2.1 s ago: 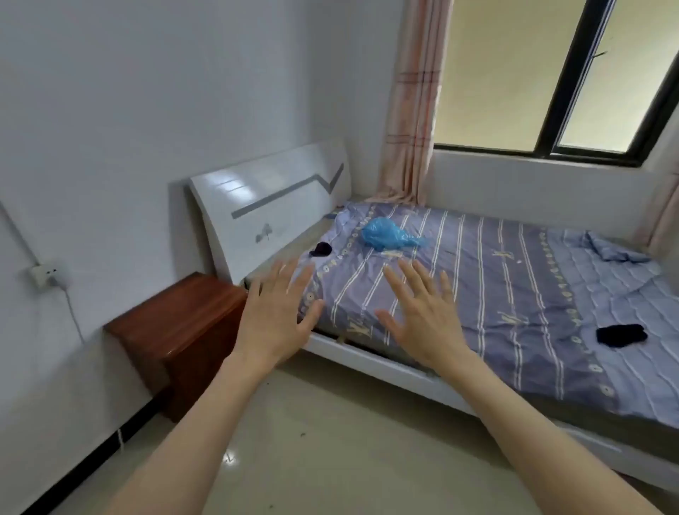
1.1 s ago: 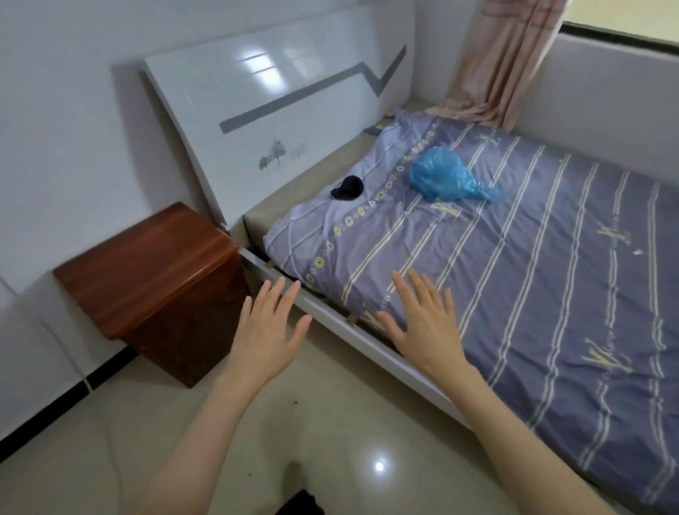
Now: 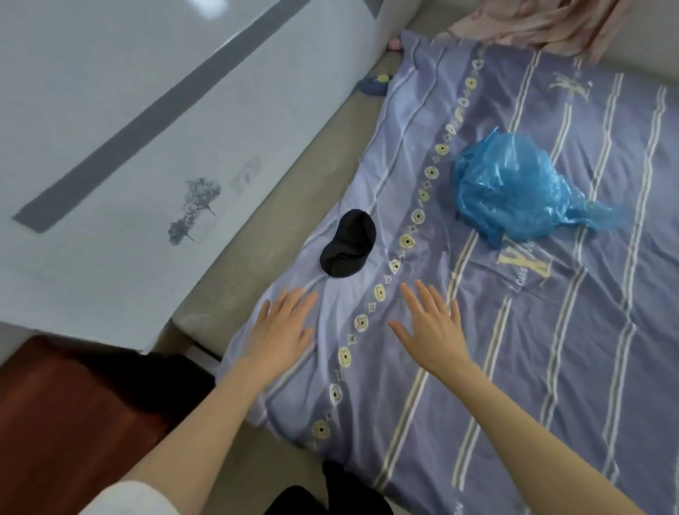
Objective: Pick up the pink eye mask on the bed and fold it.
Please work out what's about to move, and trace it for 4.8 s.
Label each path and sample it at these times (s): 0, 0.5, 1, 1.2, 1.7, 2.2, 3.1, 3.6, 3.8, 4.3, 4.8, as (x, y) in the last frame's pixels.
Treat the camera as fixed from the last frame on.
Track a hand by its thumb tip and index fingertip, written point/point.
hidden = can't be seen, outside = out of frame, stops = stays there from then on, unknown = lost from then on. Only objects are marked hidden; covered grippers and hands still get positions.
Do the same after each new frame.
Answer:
pink eye mask with black back: (348, 243) (352, 238) (357, 242) (361, 248) (374, 221) (431, 172) (340, 209) (312, 174) (312, 150) (301, 136) (210, 278)
left hand: (311, 324)/(312, 288) (347, 274)/(350, 259) (344, 254)/(349, 254) (349, 249)/(358, 250) (355, 219)/(349, 228) (207, 92)/(240, 96) (335, 144)/(360, 130) (296, 135)/(292, 103) (290, 169)/(280, 111) (260, 186)/(273, 175) (209, 325)/(205, 296)
right hand: (392, 319)/(406, 280) (377, 307)/(391, 284) (372, 280)/(389, 265) (370, 259)/(392, 236) (388, 234)/(384, 230) (436, 190)/(429, 176) (349, 192)/(369, 200) (356, 154)/(350, 156) (359, 142)/(357, 141) (348, 138)/(348, 140) (227, 253)/(223, 257)

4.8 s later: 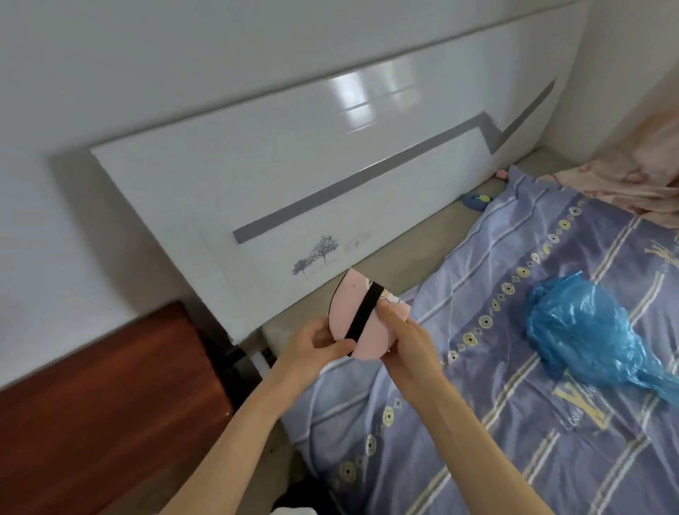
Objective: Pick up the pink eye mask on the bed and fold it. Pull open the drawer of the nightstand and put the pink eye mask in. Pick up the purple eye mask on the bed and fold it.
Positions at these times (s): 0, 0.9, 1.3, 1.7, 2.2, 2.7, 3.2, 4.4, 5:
pink eye mask with black back: (366, 315) (223, 481) (221, 463) (231, 497) outside outside outside hidden hidden
wooden nightstand drawer: hidden hidden (172, 470) (170, 491) (162, 509) (171, 505) (187, 486) (187, 486) hidden
left hand: (354, 342)/(351, 323) outside outside outside outside outside outside outside unknown
right hand: (377, 304)/(365, 304) (213, 466)/(235, 420) (213, 453)/(222, 419) (223, 483)/(234, 447) (215, 506)/(228, 494) outside/(131, 510) (118, 514)/(131, 500) unknown

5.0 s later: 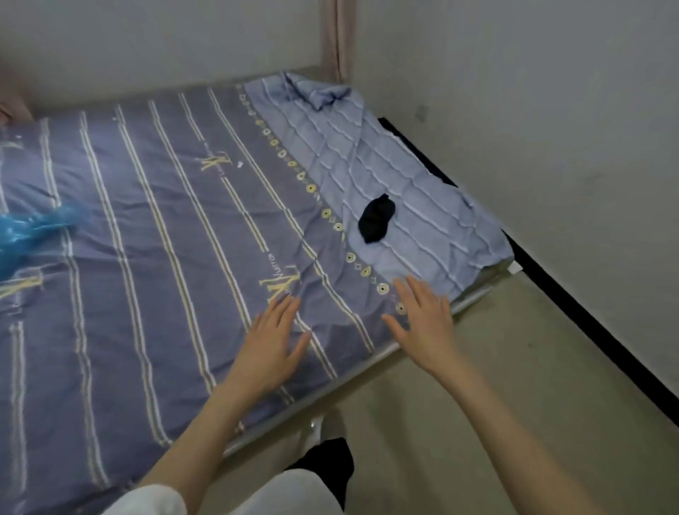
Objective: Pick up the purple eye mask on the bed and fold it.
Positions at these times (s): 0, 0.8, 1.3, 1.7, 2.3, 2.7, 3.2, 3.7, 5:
purple eye mask with black back: (377, 218) (377, 218) (376, 215) (406, 190) (420, 133) (429, 117) (431, 109) (442, 101) (353, 176)
left hand: (308, 331)/(296, 294) (388, 242)/(377, 232) (371, 237)/(367, 232) (404, 207)/(404, 204) (394, 127)/(398, 134) (355, 117)/(362, 117) (391, 92)/(397, 85) (360, 96)/(367, 110) (330, 184)/(334, 180)
right hand: (384, 313)/(396, 276) (426, 234)/(424, 220) (415, 248)/(412, 230) (415, 212)/(414, 194) (420, 136)/(417, 131) (426, 122)/(431, 117) (425, 117)/(428, 113) (441, 106)/(440, 100) (357, 180)/(349, 182)

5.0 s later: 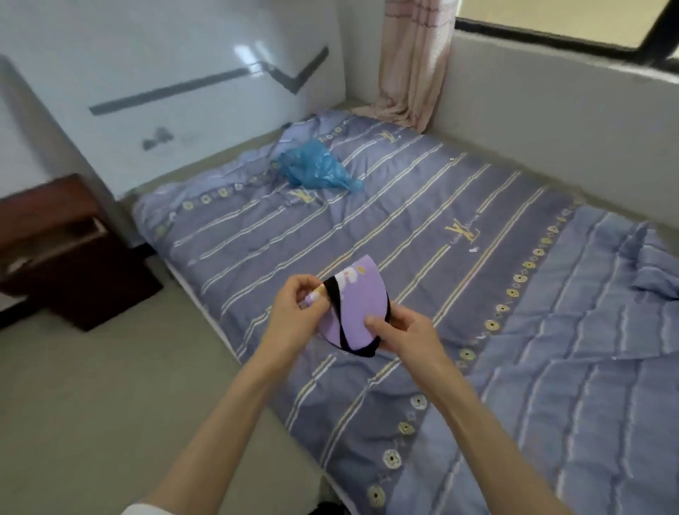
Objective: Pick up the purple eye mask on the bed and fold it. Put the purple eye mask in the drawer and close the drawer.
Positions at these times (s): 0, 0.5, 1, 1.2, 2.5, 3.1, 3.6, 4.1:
purple eye mask with black back: (351, 307) (71, 337) outside outside (63, 238) (71, 239) (70, 236) hidden
wooden nightstand drawer: (55, 253) (55, 253) (55, 253) (55, 253) (55, 253) (55, 253) (51, 244) (47, 236)
left hand: (328, 289)/(325, 287) (39, 326)/(42, 330) outside outside (4, 265)/(27, 270) (4, 267)/(26, 269) outside/(20, 263) outside/(15, 251)
right hand: (365, 318)/(361, 312) (87, 335)/(96, 330) outside outside (72, 237)/(75, 237) (80, 240)/(90, 234) (87, 220)/(92, 236) (92, 208)/(87, 222)

